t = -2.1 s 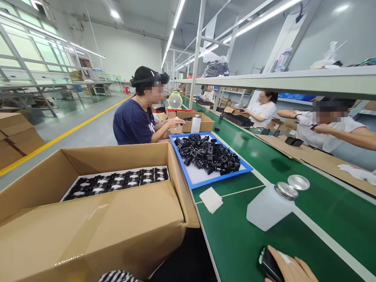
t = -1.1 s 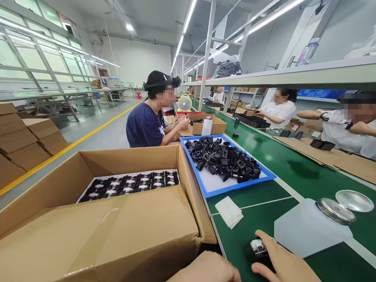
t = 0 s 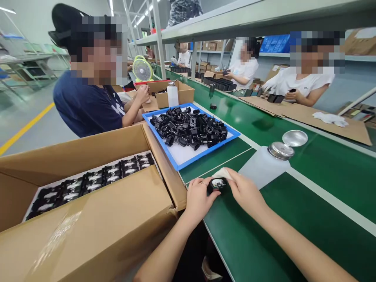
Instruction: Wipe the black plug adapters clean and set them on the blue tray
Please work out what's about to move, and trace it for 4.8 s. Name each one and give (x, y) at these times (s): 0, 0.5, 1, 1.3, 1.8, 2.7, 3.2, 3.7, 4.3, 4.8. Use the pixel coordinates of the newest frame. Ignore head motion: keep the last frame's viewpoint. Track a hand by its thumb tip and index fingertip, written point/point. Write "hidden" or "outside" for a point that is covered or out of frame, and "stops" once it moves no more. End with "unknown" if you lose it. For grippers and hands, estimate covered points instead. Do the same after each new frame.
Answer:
black adapter body: (217, 186) (210, 189) (216, 186) (216, 187) (217, 187) (217, 187) (216, 187) (216, 189) (218, 189) (218, 183)
white wiping cloth: (223, 174) (220, 186) (236, 180) (224, 171) (230, 170) stops
black pronged plug cap: hidden hidden hidden hidden hidden hidden (222, 174) (218, 185) (220, 184) (221, 180)
left hand: (217, 190)/(214, 177) (212, 190)/(213, 186) (215, 193)/(213, 182) (216, 193)/(213, 180) (217, 192)/(213, 182) (216, 192)/(213, 181) (218, 192)/(209, 171) (216, 191)/(214, 177) (216, 191)/(216, 182) (214, 192)/(210, 185)
right hand: (230, 178)/(221, 169) (232, 195)/(216, 187) (241, 178)/(238, 164) (222, 164)/(218, 156) (224, 202)/(222, 186) (191, 148)/(195, 143) (224, 176)/(218, 171) (220, 190)/(215, 178) (221, 191)/(218, 181) (221, 193)/(221, 183)

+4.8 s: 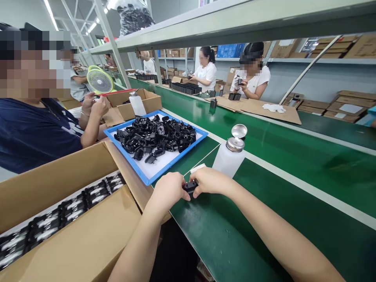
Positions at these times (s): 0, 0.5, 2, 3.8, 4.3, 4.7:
black adapter body: (190, 189) (194, 189) (189, 180) stops
black pronged plug cap: (190, 185) (194, 185) (188, 174) stops
black adapter body: (176, 125) (176, 125) hidden (261, 166) (217, 190) (191, 204)
left hand: (188, 198)/(183, 192) (186, 200)/(185, 194) (188, 204)/(182, 187) (214, 230)/(221, 231) (213, 231)/(203, 203) (201, 211)/(194, 198)

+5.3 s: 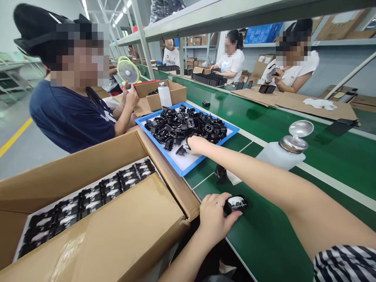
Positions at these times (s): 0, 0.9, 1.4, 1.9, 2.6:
left hand: (239, 211)/(232, 197) (236, 210)/(229, 191) (237, 210)/(235, 196) (231, 205)/(233, 212) (234, 213)/(230, 211)
right hand: (190, 152)/(189, 146) (245, 204)/(239, 199) (243, 209)/(237, 194) (242, 207)/(242, 201) (243, 212)/(244, 206)

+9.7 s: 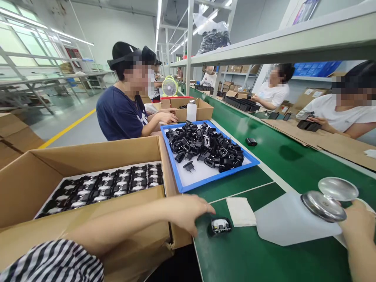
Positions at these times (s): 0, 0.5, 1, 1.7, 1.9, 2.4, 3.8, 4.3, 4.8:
black adapter body: (220, 226) (220, 226) (220, 226) (220, 226) (222, 226) (212, 209) (219, 218) (222, 217) (216, 197)
black pronged plug cap: (189, 166) (189, 160) (201, 160) (234, 191) (236, 192) (222, 210) (220, 212) (223, 212) (218, 191)
left hand: (197, 229)/(213, 208) (189, 165)/(191, 158) (197, 163)/(200, 155) (226, 228)/(224, 200) (226, 249)/(225, 217) (219, 224)/(220, 202) (215, 225)/(219, 209) (224, 226)/(224, 214) (214, 203)/(214, 193)

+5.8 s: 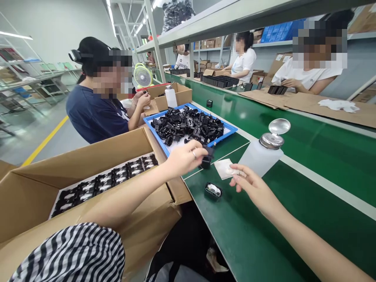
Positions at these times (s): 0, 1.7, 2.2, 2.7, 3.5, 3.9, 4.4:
black pronged plug cap: (208, 151) hidden (227, 184) (228, 183) (236, 176) (236, 180) (229, 184)
left hand: (201, 156)/(206, 154) (200, 165)/(199, 157) (207, 167)/(210, 155) (212, 167)/(214, 160) (205, 198)/(209, 176) (213, 198)/(215, 184) (216, 197)/(219, 181)

